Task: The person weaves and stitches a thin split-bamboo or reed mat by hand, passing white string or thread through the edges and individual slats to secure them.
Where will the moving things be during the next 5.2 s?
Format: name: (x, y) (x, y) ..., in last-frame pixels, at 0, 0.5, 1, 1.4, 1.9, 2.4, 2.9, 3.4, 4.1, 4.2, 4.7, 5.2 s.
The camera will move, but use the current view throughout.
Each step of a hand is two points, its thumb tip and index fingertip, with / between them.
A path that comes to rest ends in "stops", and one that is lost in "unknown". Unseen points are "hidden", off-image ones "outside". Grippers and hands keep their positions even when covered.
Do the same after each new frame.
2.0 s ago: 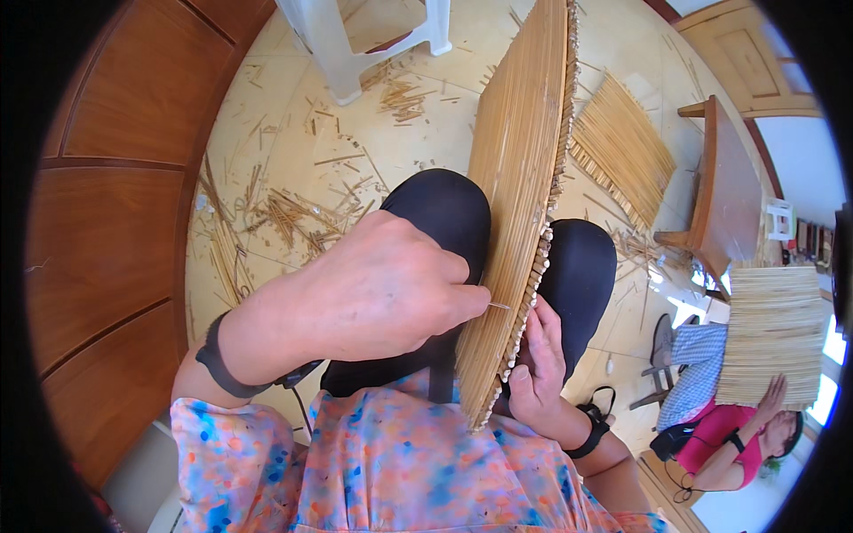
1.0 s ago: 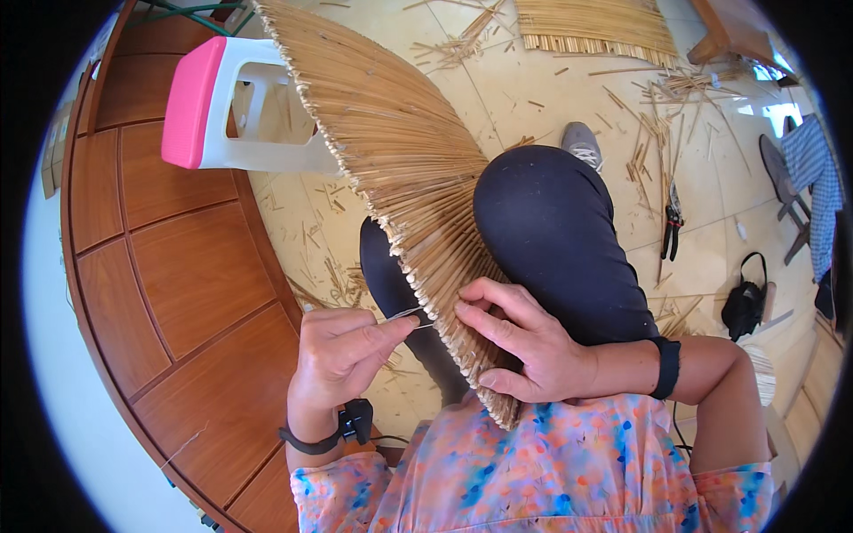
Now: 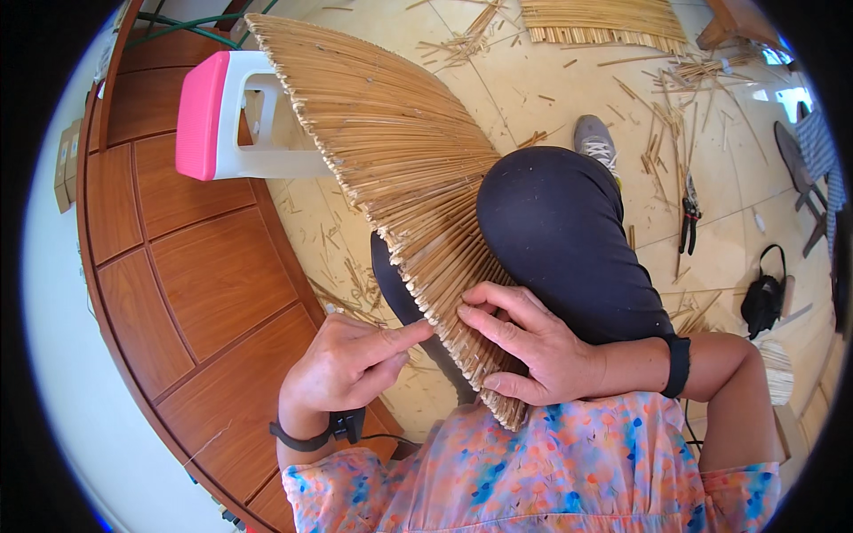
metal sewing needle: (430, 332) (437, 331) (426, 333) (417, 335) (415, 333) (412, 330) (410, 328) (411, 326) stops
left hand: (398, 352)/(429, 327) (405, 354)/(421, 333) (411, 347)/(423, 333) (413, 343)/(420, 329) (406, 348)/(423, 329) (416, 341)/(420, 332) (412, 343)/(420, 331) (407, 345)/(424, 330) (409, 341)/(420, 329) (406, 342)/(420, 329) (408, 338)/(418, 330) (412, 337)/(413, 331)

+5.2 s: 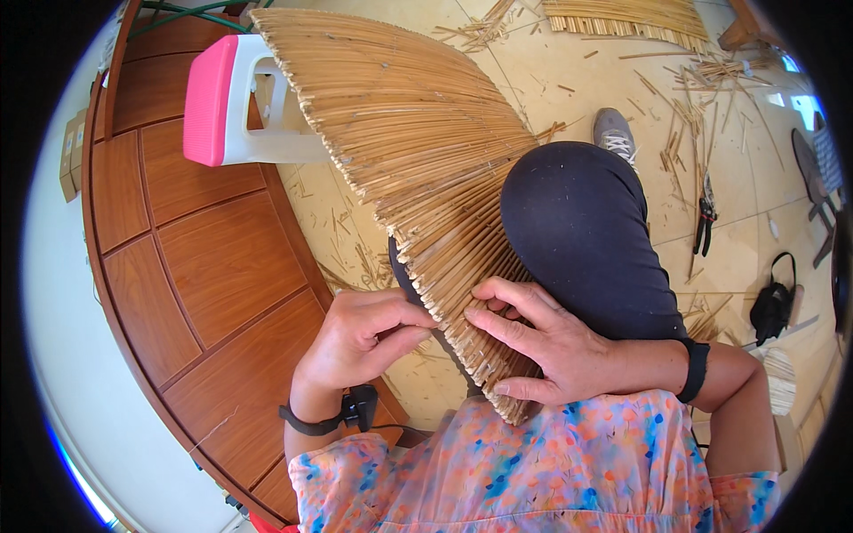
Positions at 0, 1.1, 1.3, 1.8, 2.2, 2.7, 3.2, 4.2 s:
stitched reed mat: (422, 189) (426, 184) (422, 188) (425, 185) (441, 192) (443, 250) (370, 398) (418, 412)
metal sewing needle: (436, 328) (445, 319) (470, 316) (481, 370) outside outside outside outside
left hand: (427, 332)/(427, 326) (420, 327)/(419, 322) (429, 325)/(424, 325) (431, 313)/(415, 310) (487, 321)/(454, 308) (384, 309)/(358, 293) (191, 395)/(160, 340) (485, 469)/outside
right hand: (501, 389)/(470, 312) (494, 380)/(468, 306) (494, 381)/(465, 309) (495, 370)/(467, 305) (510, 341)/(488, 284) (580, 285)/(572, 163) (288, 336)/(367, 215) (638, 470)/(769, 333)

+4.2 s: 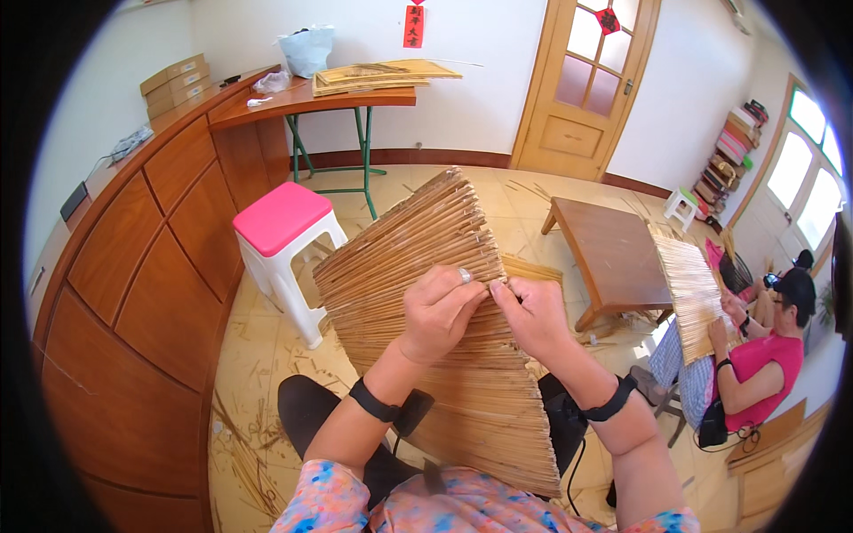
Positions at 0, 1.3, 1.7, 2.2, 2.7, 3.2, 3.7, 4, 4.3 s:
stitched reed mat: (440, 340) (463, 330) (413, 326) (411, 343) (412, 331) (396, 405) (382, 413) (371, 410) (368, 408)
metal sewing needle: (485, 282) (127, 254) (50, 307) (114, 325) hidden hidden hidden hidden hidden
white thread: hidden (336, 260) (257, 312) (291, 334) (344, 336) (334, 432) (329, 449) (322, 435) (321, 431)
left hand: (482, 291)/(480, 284) (130, 255)/(134, 243) (60, 327)/(63, 307) (116, 333)/(124, 329) (231, 400)/(235, 407) (307, 365)/(298, 358) (303, 365)/(294, 352) stops
right hand: (491, 283)/(514, 307) (511, 252)/(519, 271) (433, 274)/(449, 288) (420, 297)/(444, 303) (403, 294)/(423, 291) (343, 382)/(359, 375) (323, 374)/(320, 367) (313, 366)/(312, 371) (318, 359)/(316, 367)

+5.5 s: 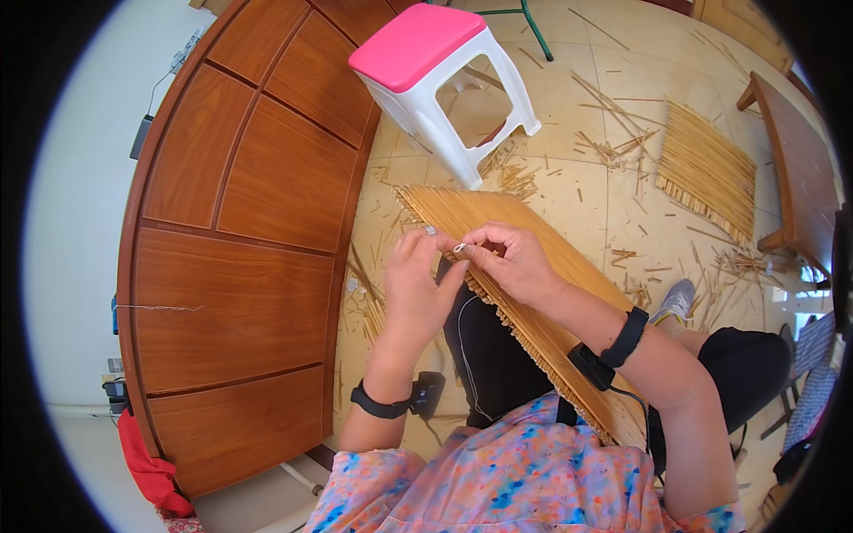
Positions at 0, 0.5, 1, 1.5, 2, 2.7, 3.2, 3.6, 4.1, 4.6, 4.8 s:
stitched reed mat: (540, 317) (540, 317) (541, 316) (541, 312) (538, 296) stops
left hand: (458, 259)/(450, 245) (455, 251)/(451, 243) (458, 253)/(453, 239) (458, 248)/(452, 241) (452, 239)/(447, 237) (446, 240)/(445, 230) (447, 242)/(440, 230) (447, 237)/(444, 231) (455, 238)/(451, 235) (449, 245)/(443, 241) (447, 244)/(442, 240)
right hand: (467, 250)/(463, 248) (468, 251)/(463, 244) (472, 250)/(467, 244) (470, 240)/(468, 238) (470, 232)/(462, 222) (462, 234)/(460, 228) (470, 232)/(470, 229) (469, 232)/(467, 229) (470, 236)/(469, 232) (474, 228)/(472, 221) (467, 237)/(457, 224)

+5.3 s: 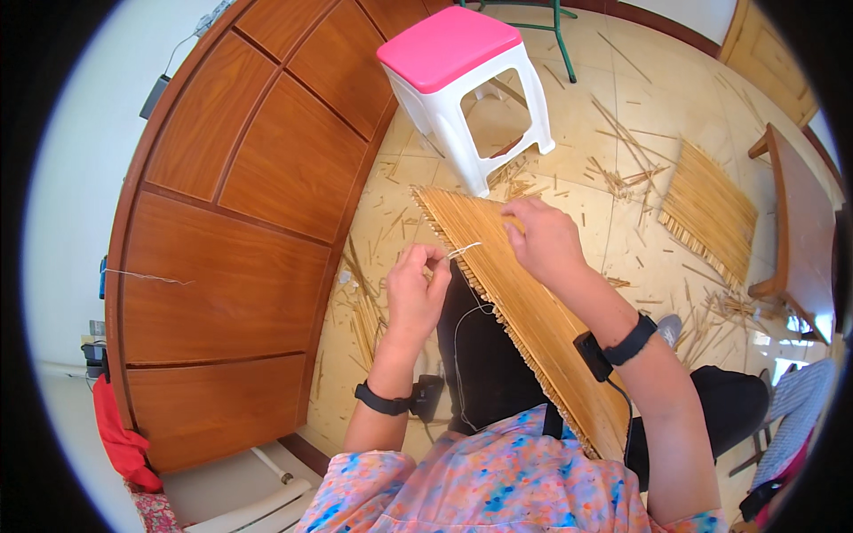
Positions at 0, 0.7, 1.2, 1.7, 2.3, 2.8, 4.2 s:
stitched reed mat: (533, 309) (544, 317) (542, 296) (529, 289) (527, 279) (521, 283) (523, 296)
metal sewing needle: (440, 260) (433, 280) (429, 291) (446, 282) (438, 283) (446, 283) (466, 333)
white thread: (456, 340) (460, 328) (453, 303) (451, 330) (454, 326) (450, 331) (425, 303)
left hand: (444, 263)/(440, 258) (467, 263)/(460, 241) (426, 291)/(426, 294) (446, 284)/(447, 273) (420, 281)/(426, 295) (416, 281)/(424, 299) (463, 355)/(457, 351)
right hand: (504, 230)/(504, 219) (489, 272)/(497, 251) (482, 290)/(489, 265) (470, 301)/(486, 287) (470, 308)/(471, 268) (475, 305)/(471, 268) (527, 301)/(514, 263)

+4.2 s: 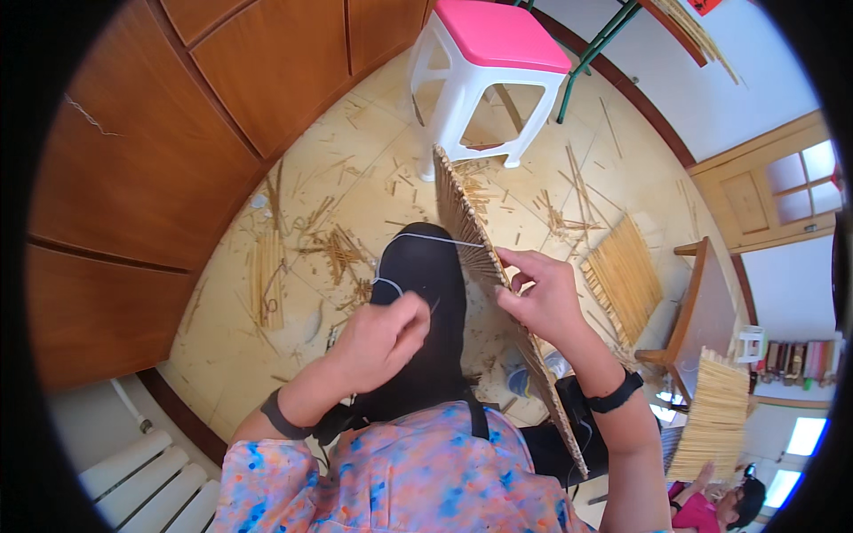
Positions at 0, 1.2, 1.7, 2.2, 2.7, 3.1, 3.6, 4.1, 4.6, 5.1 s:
stitched reed mat: (496, 286) (511, 248) (512, 248) (509, 246) (482, 265) (487, 267) (489, 264) (485, 259) (506, 245) (520, 242)
metal sewing needle: (435, 306) (519, 230) (519, 229) (510, 234) (434, 269) (416, 282) (421, 287) (468, 263) (518, 237) (529, 227)
white thread: (397, 260) (417, 242) (417, 241) (419, 239) (406, 237) (400, 297) (407, 303) (403, 232) (389, 242) (394, 247)
left hand: (424, 329)/(419, 323) (494, 252)/(501, 237) (493, 253)/(500, 238) (486, 256)/(494, 244) (406, 272)/(419, 262) (396, 280)/(411, 270) (400, 288)/(419, 278) (423, 289)/(441, 269) (482, 255)/(511, 237) (496, 250)/(518, 227)
right hand: (500, 293)/(497, 253) (548, 265)/(547, 227) (546, 263)/(544, 225) (538, 266)/(535, 225) (474, 318)/(479, 268) (466, 332)/(469, 282) (469, 329)/(475, 279) (477, 325)/(479, 275) (541, 284)/(535, 241) (559, 274)/(553, 232)

